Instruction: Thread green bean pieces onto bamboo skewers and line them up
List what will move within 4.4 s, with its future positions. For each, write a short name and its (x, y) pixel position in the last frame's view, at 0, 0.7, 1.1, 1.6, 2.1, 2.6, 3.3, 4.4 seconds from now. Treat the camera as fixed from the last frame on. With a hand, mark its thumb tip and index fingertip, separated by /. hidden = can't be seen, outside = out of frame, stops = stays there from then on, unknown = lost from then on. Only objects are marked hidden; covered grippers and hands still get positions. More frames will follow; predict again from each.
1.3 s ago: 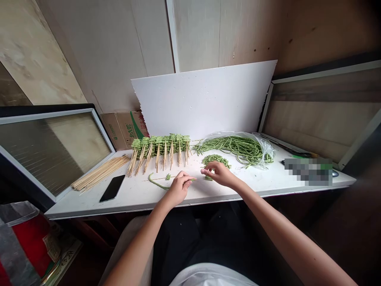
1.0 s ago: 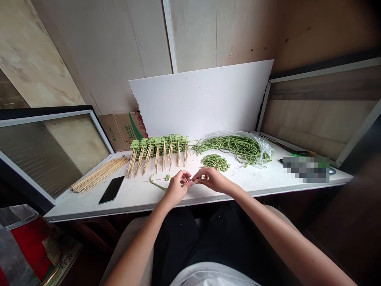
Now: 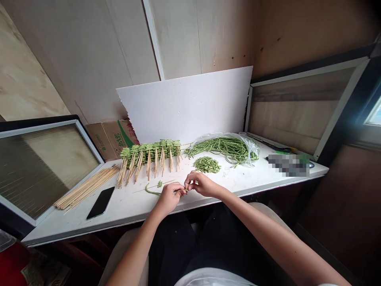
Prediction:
long green bean: (160, 194) (163, 194) (162, 194) (161, 194) (160, 196) (156, 193) (158, 186) (148, 196)
left hand: (183, 190)/(187, 195) (192, 191)/(192, 195) (191, 191)/(191, 194) (186, 187)/(191, 184) (188, 187)/(184, 180) (184, 185)/(186, 184) (181, 187)/(187, 191) (177, 181)/(180, 182)
right hand: (189, 187)/(186, 189) (204, 166)/(204, 171) (200, 176)/(200, 177) (192, 174)/(194, 178) (188, 189)/(187, 187) (186, 186)/(187, 183) (190, 186)/(190, 186) (198, 170)/(202, 177)

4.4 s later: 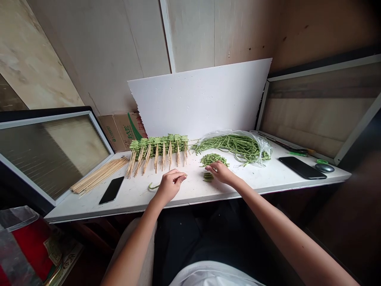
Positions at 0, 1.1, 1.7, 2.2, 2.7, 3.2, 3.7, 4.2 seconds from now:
long green bean: (157, 188) (158, 189) (159, 189) (160, 195) (189, 178) (164, 186) (188, 176) (187, 181)
left hand: (185, 176)/(188, 177) (188, 178)/(190, 178) (185, 176)/(191, 174) (191, 180)/(191, 169) (188, 178)/(192, 178) (192, 184)/(195, 193) (187, 175)/(191, 175) (189, 180)/(193, 183)
right hand: (206, 166)/(209, 174) (207, 179)/(204, 174) (205, 167)/(203, 168) (194, 178)/(193, 177) (193, 177)/(192, 178) (194, 184)/(195, 187) (191, 177)/(189, 177) (192, 181)/(193, 182)

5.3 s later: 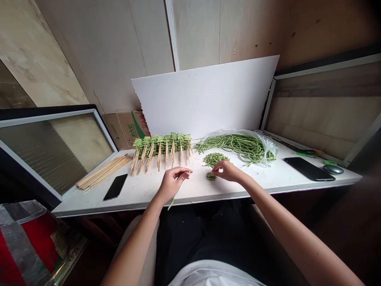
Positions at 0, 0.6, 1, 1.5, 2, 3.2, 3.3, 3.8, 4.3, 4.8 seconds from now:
long green bean: (173, 200) (178, 186) (181, 181) (184, 177) (185, 178) (186, 178) (185, 178) (187, 176) (193, 176) (191, 181)
left hand: (190, 172)/(192, 172) (191, 173)/(197, 169) (194, 176)/(192, 166) (192, 175)/(195, 176) (188, 176)/(192, 181) (192, 176)/(192, 164) (193, 177)/(192, 164) (192, 176)/(193, 174) (193, 176)/(195, 178) (191, 180)/(196, 186)
right hand: (212, 173)/(212, 175) (207, 167)/(209, 171) (194, 176)/(193, 174) (194, 176)/(194, 176) (197, 175)/(197, 176) (195, 177)/(194, 172) (194, 177)/(193, 175) (194, 177)/(194, 174) (196, 174)/(194, 176) (195, 179)/(195, 186)

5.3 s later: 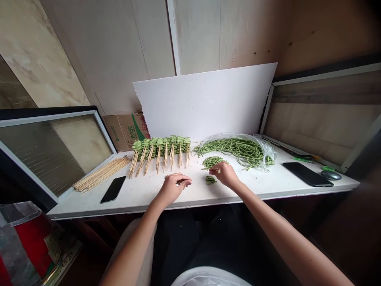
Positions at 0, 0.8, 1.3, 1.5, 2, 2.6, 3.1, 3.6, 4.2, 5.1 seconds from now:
long green bean: (181, 182) (190, 179) (190, 179) (189, 181) (184, 180) (184, 181) (190, 180) (193, 177) (192, 187) (193, 180)
left hand: (191, 181)/(192, 182) (190, 180)/(194, 174) (190, 179)/(192, 179) (190, 179)/(193, 182) (190, 177)/(191, 183) (192, 179)/(192, 181) (190, 180)/(195, 177) (191, 178)/(192, 177) (191, 186)/(194, 193) (194, 181)/(194, 182)
right hand: (211, 171)/(210, 172) (194, 179)/(194, 178) (193, 180)/(193, 178) (193, 180)/(192, 180) (196, 174)/(196, 176) (208, 176)/(209, 177) (198, 177)/(197, 175) (195, 179)/(193, 176) (194, 184)/(195, 187) (195, 179)/(194, 180)

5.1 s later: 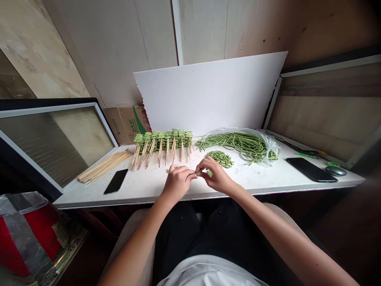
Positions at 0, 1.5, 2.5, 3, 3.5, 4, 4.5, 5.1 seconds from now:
long green bean: (195, 173) (184, 173) (192, 169) (193, 171) (193, 174) (182, 167) (185, 169) (190, 164)
short green bean piece: hidden hidden hidden hidden hidden (222, 157) (207, 159) (200, 159)
left hand: (196, 174)/(196, 175) (193, 174)/(193, 174) (188, 163)/(187, 164) (194, 171)/(195, 169) (191, 171)/(196, 175) (183, 160)/(185, 164) (187, 164)/(188, 165) (168, 174)/(166, 171)
right hand: (197, 172)/(196, 173) (209, 168)/(211, 170) (197, 170)/(198, 169) (197, 171)/(196, 171) (195, 171)/(197, 175) (221, 155)/(222, 156) (206, 160)/(204, 159) (202, 161)/(201, 160)

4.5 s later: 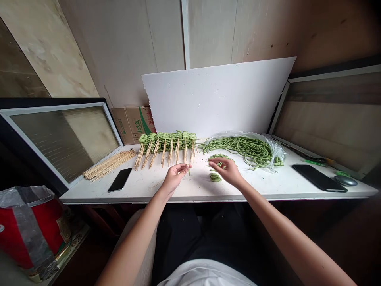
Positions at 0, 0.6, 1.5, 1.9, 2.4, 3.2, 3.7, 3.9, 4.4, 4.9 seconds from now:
long green bean: (189, 171) (193, 166) (200, 159) stops
short green bean piece: (211, 162) (204, 161) (221, 151) (224, 151) (224, 152) (224, 149) (222, 150) stops
left hand: (190, 166)/(191, 168) (171, 175)/(170, 172) (175, 165)/(177, 166) (183, 167)/(184, 167) stops
right hand: (210, 163)/(207, 162) (205, 164)/(204, 163) (223, 152)/(220, 152) (225, 150)/(222, 151) (225, 151)/(223, 151) (226, 152)/(223, 152) (224, 152)/(223, 153) (223, 153)/(221, 154) stops

